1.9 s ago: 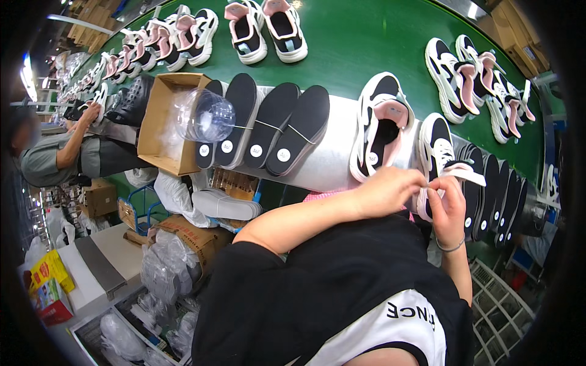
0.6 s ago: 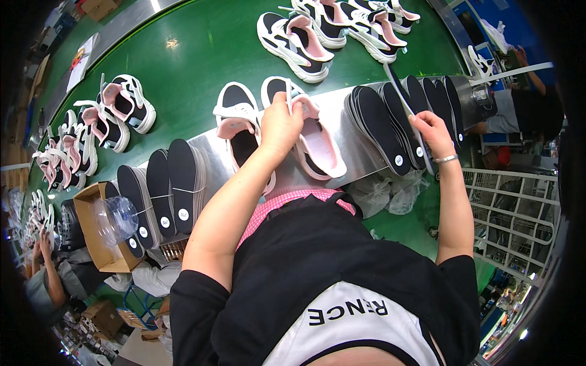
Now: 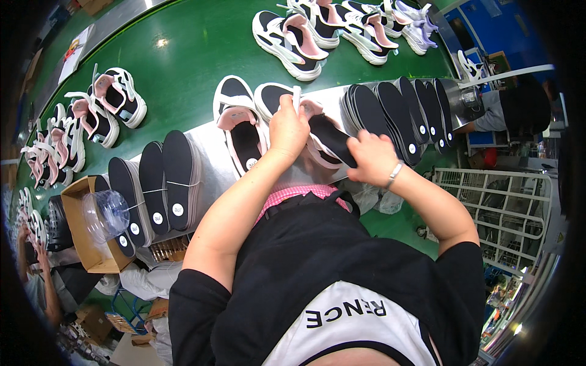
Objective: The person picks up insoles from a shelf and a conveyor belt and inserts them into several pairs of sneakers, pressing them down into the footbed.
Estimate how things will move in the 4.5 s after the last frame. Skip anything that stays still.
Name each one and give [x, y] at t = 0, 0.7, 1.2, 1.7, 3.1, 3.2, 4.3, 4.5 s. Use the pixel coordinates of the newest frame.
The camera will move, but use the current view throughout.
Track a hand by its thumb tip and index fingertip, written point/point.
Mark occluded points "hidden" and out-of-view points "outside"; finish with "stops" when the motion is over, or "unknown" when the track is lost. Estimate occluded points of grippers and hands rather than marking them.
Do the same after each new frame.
black and white sneaker with pink lining: [300, 124] [304, 121] [309, 120] [316, 118] [319, 123] stops
black insole: [333, 140] [320, 124] [322, 124] [329, 129] [324, 131] [324, 131] hidden hidden
left hand: [302, 109]/[291, 101] [307, 109]/[296, 101] [309, 107]/[297, 100] [310, 108]/[300, 103] [313, 107]/[309, 111] [313, 107]/[309, 111] [368, 117]/[350, 95] [304, 123]/[301, 118]
right hand: [353, 168]/[357, 150] [325, 143]/[322, 139] [336, 146]/[334, 145] [344, 157]/[338, 149] [324, 148]/[325, 146] [324, 148]/[325, 146] [372, 113]/[370, 112] [362, 123]/[356, 115]

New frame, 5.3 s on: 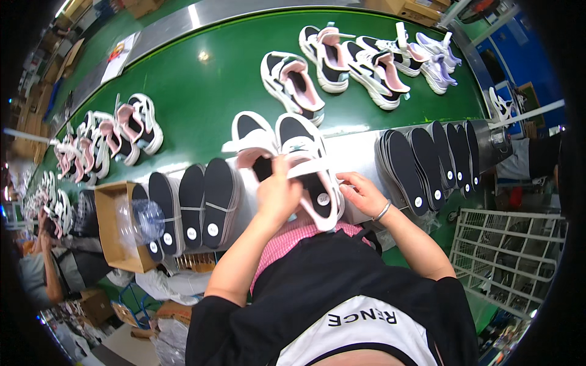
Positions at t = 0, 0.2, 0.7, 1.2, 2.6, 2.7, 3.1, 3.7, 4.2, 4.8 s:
black and white sneaker with pink lining: [255, 151] [244, 137] [198, 90] [194, 101] stops
black and white sneaker with pink lining: [309, 169] [281, 113] [236, 85] [229, 93] stops
black and white sneaker with pink lining: [292, 86] [292, 86] [292, 86] [314, 115] [324, 159] [327, 160] [328, 157] [331, 157] [333, 156] [340, 158]
black and white sneaker with pink lining: [324, 58] [324, 58] [324, 58] [347, 106] [383, 137] stops
black insole: [315, 189] [290, 156] [237, 86] [228, 92] stops
black insole: hidden hidden hidden hidden [365, 174] [346, 171] [348, 172] [341, 156] [346, 153] [350, 165]
left hand: [294, 178]/[284, 152] [243, 129]/[231, 106] [234, 117]/[217, 101] [298, 144]/[280, 132] [328, 136]/[320, 137] [330, 138]/[322, 137] [324, 151]/[323, 135] [329, 160]/[318, 137] [332, 159]/[321, 134] [333, 157]/[326, 136]
right hand: [341, 189]/[339, 175] [342, 167]/[341, 152] [311, 106]/[308, 89] [326, 141]/[328, 134] [390, 194]/[394, 190] [365, 193]/[366, 191] [360, 189]/[366, 183] [334, 176]/[339, 176] [342, 177]/[335, 168] [358, 200]/[355, 189]

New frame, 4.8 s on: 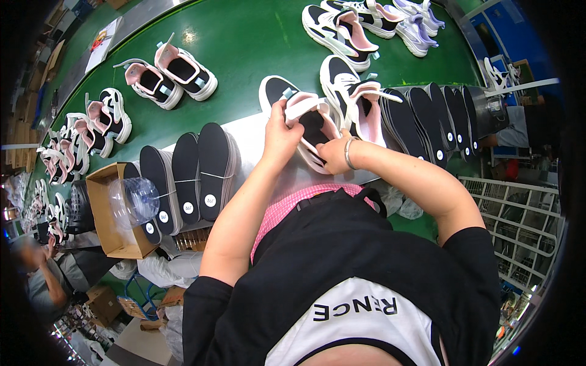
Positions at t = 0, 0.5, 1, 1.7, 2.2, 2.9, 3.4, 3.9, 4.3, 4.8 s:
black and white sneaker with pink lining: [302, 124] [305, 126] [303, 122] [292, 127] [294, 128] [303, 118] [333, 112] stops
black and white sneaker with pink lining: [352, 101] [352, 101] [352, 101] [352, 101] [352, 101] [352, 101] [352, 101] [360, 117] stops
black insole: [314, 130] [315, 136] [315, 137] [302, 138] [308, 135] [316, 129] [340, 130] stops
black insole: hidden hidden hidden hidden hidden [442, 119] [434, 116] [439, 143] [378, 125] [376, 124]
left hand: [296, 123]/[287, 101] [288, 95]/[301, 105] [296, 105]/[303, 112] [313, 133]/[295, 109] [126, 199]/[107, 201] [299, 137]/[302, 112] [353, 119]/[342, 83] [357, 95]/[345, 87] [361, 106]/[348, 98] [365, 108]/[353, 100]
right hand: [329, 168]/[326, 157] [319, 128]/[307, 115] [324, 116]/[323, 117] [344, 139]/[344, 135] [349, 170]/[326, 152] [329, 177]/[318, 167] [429, 130]/[439, 119] [433, 137]/[430, 142] [381, 147]/[385, 137] [380, 143]/[380, 140]

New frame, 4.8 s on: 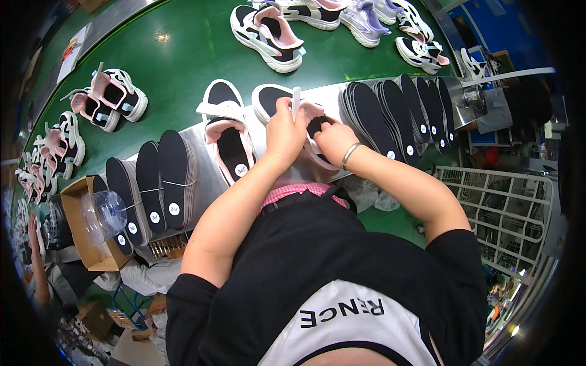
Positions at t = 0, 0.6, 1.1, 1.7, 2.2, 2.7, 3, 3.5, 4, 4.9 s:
black and white sneaker with pink lining: [226, 129] [226, 129] [226, 129] [226, 129] [226, 129] [226, 129] [226, 129] [226, 129] [235, 104] [158, 71]
black and white sneaker with pink lining: [300, 124] [303, 123] [309, 125] [310, 123] [322, 125] [331, 124] [317, 115] [327, 118] [294, 112] [207, 51]
black insole: [233, 153] [233, 153] [233, 153] [233, 153] [233, 153] [233, 153] [233, 153] [233, 153] [240, 115] [157, 66]
black insole: [318, 126] [321, 122] [328, 130] [331, 135] [338, 136] [346, 138] [343, 141] [344, 133] [292, 125] [208, 45]
left hand: [302, 111]/[289, 103] [306, 108]/[294, 101] [308, 106]/[296, 100] [305, 118]/[296, 112] [312, 100]/[317, 102] [329, 105]/[314, 89] [335, 132]/[334, 125] [128, 189]/[107, 190] [272, 123]/[251, 96] [291, 143]/[281, 122]
right hand: [326, 146]/[327, 143] [334, 145]/[328, 139] [347, 162]/[344, 154] [348, 168]/[344, 161] [333, 114]/[326, 104] [349, 113]/[348, 115] [360, 132]/[354, 126] [354, 141]/[351, 132] [335, 144]/[329, 133] [297, 40]/[295, 30]

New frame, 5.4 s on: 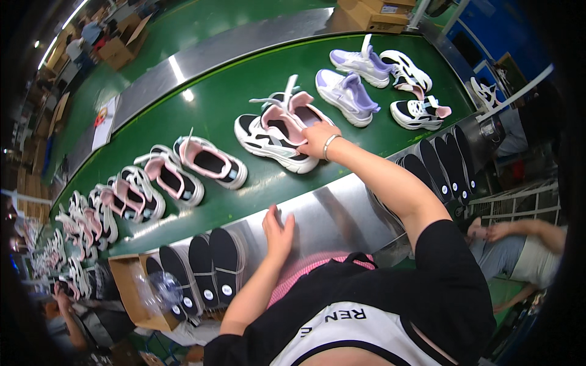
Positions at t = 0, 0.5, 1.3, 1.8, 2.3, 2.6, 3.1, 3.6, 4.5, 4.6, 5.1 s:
black and white sneaker with pink lining: [275, 142] [306, 213] [314, 209] [317, 208] [318, 205] [319, 209] [321, 210] [325, 209] [339, 215] [341, 215] [324, 219]
black and white sneaker with pink lining: [302, 114] [355, 228] stops
black insole: hidden [400, 202] [401, 184] [404, 185] [332, 211] [346, 221] [336, 204] [335, 200] [348, 221] [351, 220] [328, 219]
left hand: [294, 218]/[276, 206] [317, 224]/[292, 205] [313, 206]/[312, 195] [313, 208]/[316, 192] [321, 210]/[314, 193] [324, 213]/[309, 196] [325, 216]/[313, 197] [329, 215]/[316, 196] [323, 194]/[331, 194] [322, 189]/[331, 193] [309, 201]/[297, 193]
right hand: [302, 153]/[306, 141] [359, 244]/[359, 231] [402, 200]/[413, 190] [400, 197]/[411, 186] [348, 228]/[351, 225] [363, 238]/[366, 225] [334, 225]/[340, 222] [330, 219]/[326, 206] [343, 209]/[339, 203] [341, 199]/[336, 193] [368, 203]/[367, 202]

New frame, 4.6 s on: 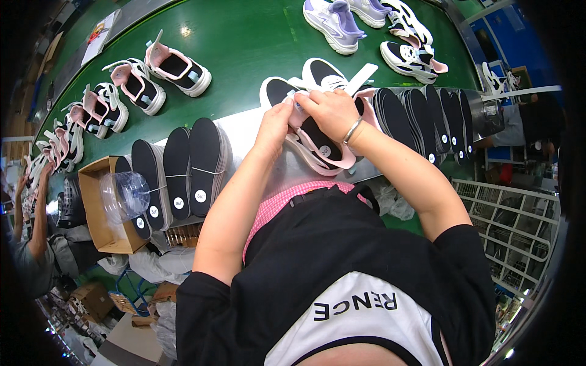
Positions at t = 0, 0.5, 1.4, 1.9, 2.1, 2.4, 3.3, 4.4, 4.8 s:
black and white sneaker with pink lining: [307, 128] [282, 120] [311, 101] stops
black and white sneaker with pink lining: [339, 89] [339, 89] [339, 89] [345, 113] [343, 115] [343, 114] [347, 115] [357, 124] [362, 120]
black insole: [320, 141] [293, 130] [292, 127] stops
black insole: hidden hidden [391, 118] [428, 125] [378, 154] [362, 129] [358, 122] [363, 139] [370, 140]
left hand: [290, 97]/[302, 106] [270, 101]/[258, 92] [319, 120]/[305, 78] [347, 89]/[333, 85] [351, 98]/[339, 93] [350, 99]/[340, 96] [356, 102]/[345, 99] [356, 90]/[359, 101] [384, 100]/[373, 86]
right hand: [311, 112]/[305, 104] [340, 117]/[340, 118] [397, 125]/[402, 115] [430, 129]/[433, 131] [382, 152]/[386, 155] [373, 148]/[379, 138] [367, 143]/[362, 137] [373, 110]/[367, 98] [396, 114]/[394, 114]

